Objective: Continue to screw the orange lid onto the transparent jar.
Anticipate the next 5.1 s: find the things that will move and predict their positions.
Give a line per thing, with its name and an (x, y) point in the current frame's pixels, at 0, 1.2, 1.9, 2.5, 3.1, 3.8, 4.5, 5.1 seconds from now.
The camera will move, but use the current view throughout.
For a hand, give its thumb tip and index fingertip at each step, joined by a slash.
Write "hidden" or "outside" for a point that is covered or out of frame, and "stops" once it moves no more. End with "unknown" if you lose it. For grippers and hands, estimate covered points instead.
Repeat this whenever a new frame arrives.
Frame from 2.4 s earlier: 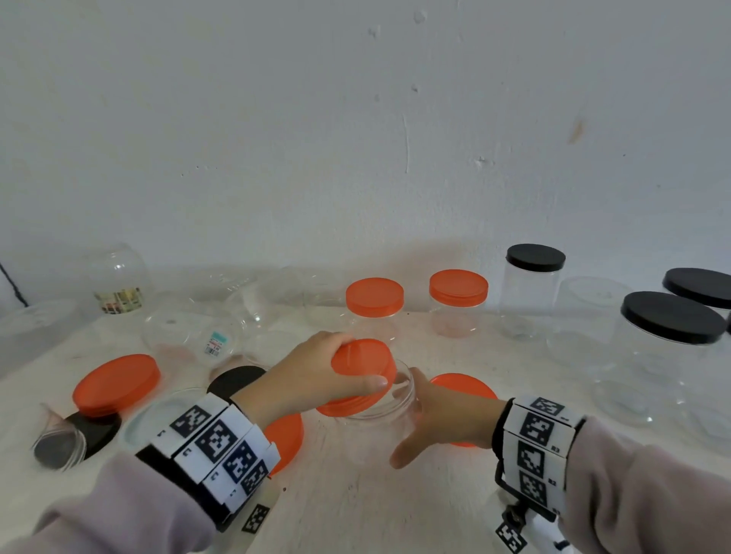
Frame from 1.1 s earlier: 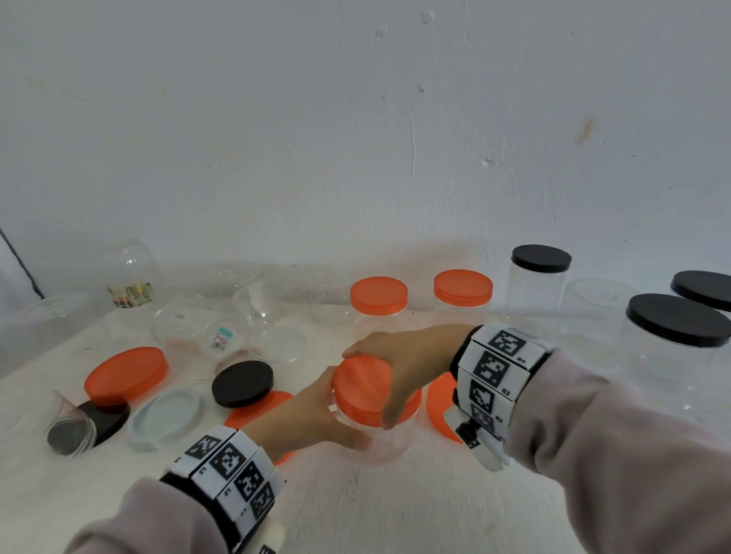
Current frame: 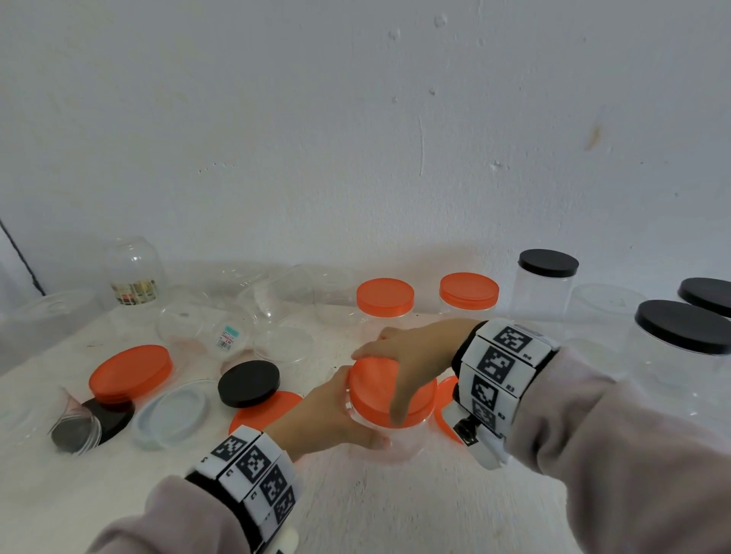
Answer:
right hand: (387, 425)/(351, 355) (362, 421)/(372, 353) (373, 424)/(357, 351) (377, 424)/(361, 353) (360, 419)/(366, 354) (371, 420)/(359, 348) (369, 423)/(366, 350) (357, 412)/(375, 351)

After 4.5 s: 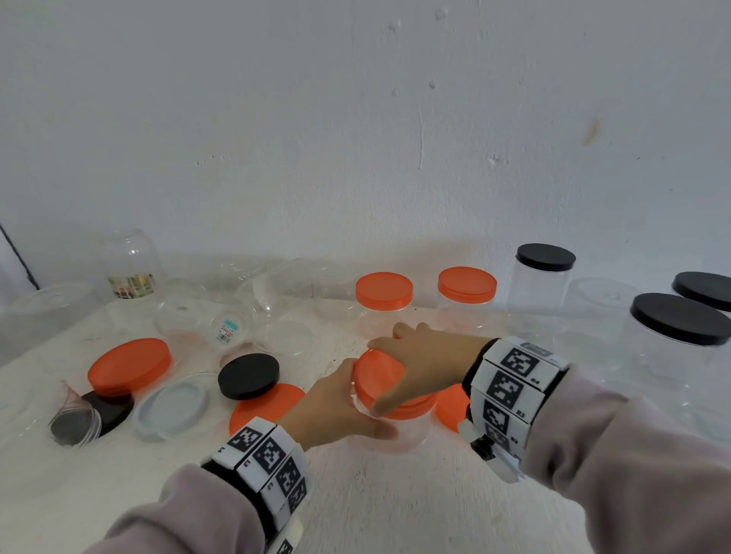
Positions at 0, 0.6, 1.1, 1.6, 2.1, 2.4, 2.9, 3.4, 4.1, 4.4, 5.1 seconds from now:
orange lid: (394, 384) (394, 383) (392, 383) (391, 382) (392, 377) (394, 374) (392, 365) (423, 307) (442, 309) (447, 314) (447, 314)
short transparent jar: (394, 427) (395, 428) (394, 429) (392, 429) (391, 424) (395, 419) (393, 395) (428, 330) (438, 340) (443, 349) (443, 349)
orange lid: (456, 407) (456, 407) (456, 407) (456, 407) (456, 407) (456, 407) (456, 407) (456, 407) (456, 407) (495, 378) (508, 406)
short transparent jar: hidden hidden hidden hidden hidden hidden (323, 275) (331, 275) (330, 241) (348, 281) (365, 356)
left hand: (397, 432)/(373, 361) (398, 431)/(373, 360) (395, 432)/(372, 361) (397, 435)/(373, 359) (395, 436)/(375, 358) (351, 379)/(364, 335) (359, 271)/(344, 252) (363, 283)/(334, 259) (343, 236)/(305, 199) (353, 267)/(321, 226) (372, 327)/(336, 321)
right hand: (370, 413)/(365, 343) (358, 403)/(375, 344) (354, 399)/(377, 345) (356, 402)/(377, 342) (367, 419)/(377, 340) (366, 419)/(377, 344) (371, 420)/(373, 344) (398, 351)/(424, 291) (430, 351)/(480, 287) (447, 397)/(490, 348) (464, 443)/(462, 367)

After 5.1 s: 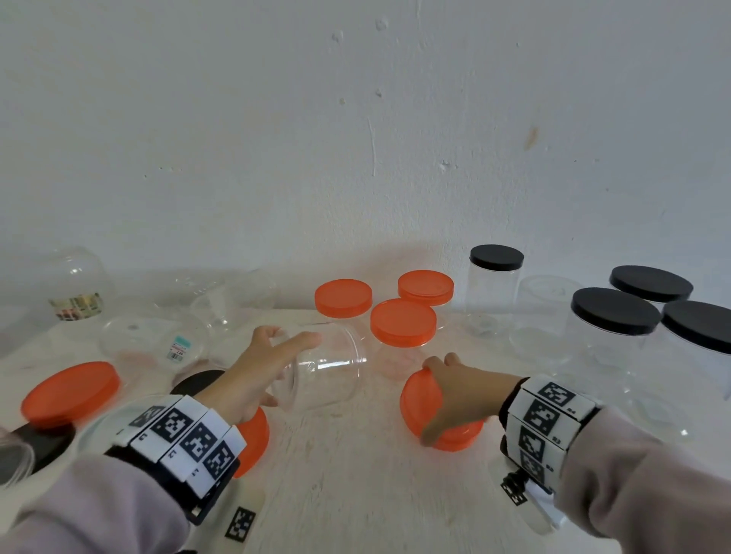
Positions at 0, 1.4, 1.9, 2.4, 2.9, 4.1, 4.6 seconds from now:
orange lid: (440, 409) (405, 372) (381, 395) (373, 405) stops
short transparent jar: (320, 366) (371, 416) (381, 439) (379, 446) stops
left hand: (322, 336)/(292, 332) (375, 451)/(359, 385) (377, 459)/(362, 386) (378, 455)/(360, 381) stops
right hand: (420, 447)/(420, 369) (391, 399)/(386, 321) (373, 430)/(351, 350) (369, 445)/(344, 364) (376, 445)/(342, 365) (350, 433)/(357, 360) (355, 427)/(358, 361)

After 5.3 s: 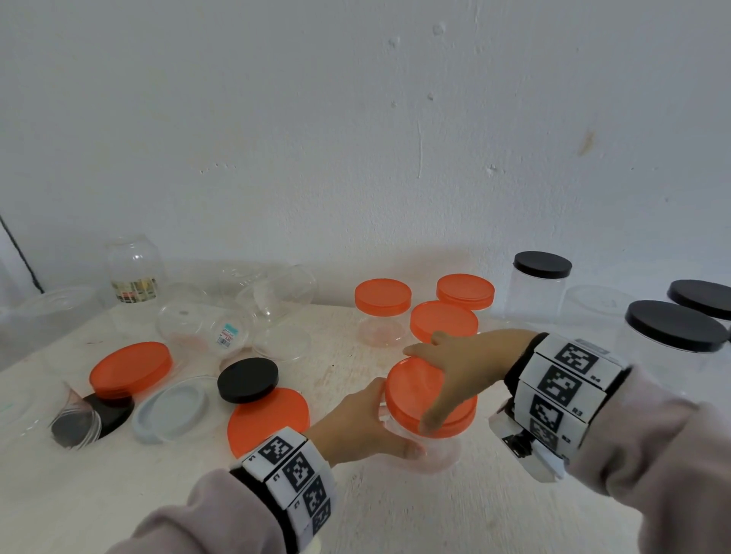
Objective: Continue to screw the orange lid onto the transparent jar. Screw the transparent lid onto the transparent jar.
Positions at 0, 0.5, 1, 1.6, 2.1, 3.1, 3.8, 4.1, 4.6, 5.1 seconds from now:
orange lid: (431, 396) (430, 397) (431, 397) (432, 399) (431, 401) (431, 400) (431, 401) (431, 400) (434, 395) (386, 357)
short transparent jar: (425, 442) (425, 443) (425, 442) (425, 444) (424, 444) (425, 444) (425, 444) (427, 444) (429, 442) (385, 397)
left hand: (425, 449)/(402, 379) (425, 450)/(403, 379) (425, 450)/(402, 380) (426, 448)/(401, 379) (426, 448)/(401, 379) (425, 451)/(401, 380) (428, 450)/(403, 379) (432, 453)/(406, 378) (433, 456)/(407, 379) (392, 408)/(362, 355)
right hand: (419, 435)/(399, 355) (413, 431)/(402, 356) (409, 427)/(402, 354) (424, 443)/(384, 359) (422, 443)/(386, 362) (420, 437)/(384, 364) (416, 438)/(388, 358) (409, 432)/(397, 356) (502, 281)/(526, 263) (566, 289)/(613, 282)

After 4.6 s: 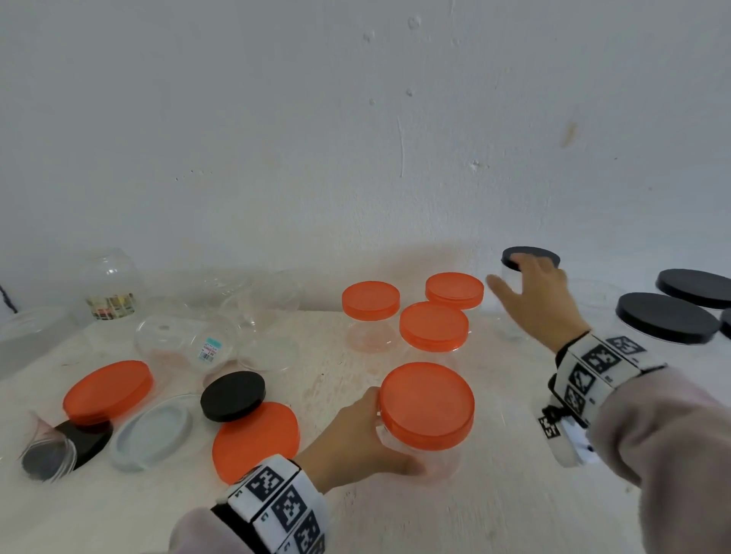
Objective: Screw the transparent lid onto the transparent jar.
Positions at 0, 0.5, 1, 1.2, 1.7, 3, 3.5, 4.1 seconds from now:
orange lid: (426, 404) (375, 364) (366, 331) stops
short transparent jar: (423, 454) (375, 408) (367, 369) (367, 369) (365, 372) (365, 372) (365, 372) hidden
tall transparent jar: (587, 313) (587, 313) (571, 305) (565, 302) (554, 299) (422, 297) (395, 389) (389, 407)
transparent lid: (270, 353) (270, 353) (270, 353) (270, 353) (271, 345) (285, 305) (296, 326) (337, 349)
left hand: (427, 467)/(398, 386) (384, 418)/(351, 363) (373, 376)/(341, 336) (355, 386)/(336, 335) (306, 357)/(279, 332) (306, 284)/(279, 286) (315, 296)/(312, 310) (362, 339)/(335, 314)
right hand: (491, 279)/(514, 260) (555, 284)/(601, 274) (556, 297)/(590, 289) (537, 306)/(576, 291) (532, 299)/(578, 278) (435, 305)/(453, 295) (426, 392)/(422, 391) (396, 469)/(404, 380)

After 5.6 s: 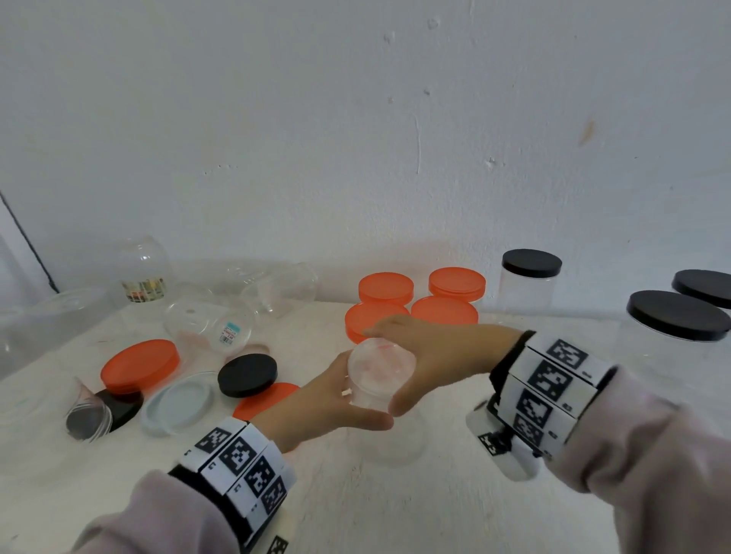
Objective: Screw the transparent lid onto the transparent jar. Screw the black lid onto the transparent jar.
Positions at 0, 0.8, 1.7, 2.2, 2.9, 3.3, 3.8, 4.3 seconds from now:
tall transparent jar: (388, 414) (389, 414) (389, 414) (390, 415) (390, 416) (384, 414) (375, 411) (290, 312)
transparent lid: (385, 368) (389, 366) (389, 368) (388, 369) (387, 370) (382, 368) (379, 367) (293, 280)
left hand: (397, 420)/(380, 348) (397, 415)/(377, 348) (397, 414)/(374, 344) (396, 418)/(376, 348) (393, 422)/(377, 349) (355, 420)/(356, 358) (273, 389)/(270, 354) (257, 397)/(264, 361)
right hand: (386, 411)/(360, 329) (385, 415)/(346, 336) (369, 410)/(356, 346) (363, 405)/(349, 342) (353, 394)/(359, 335) (356, 392)/(361, 333) (361, 405)/(353, 332) (266, 306)/(291, 250)

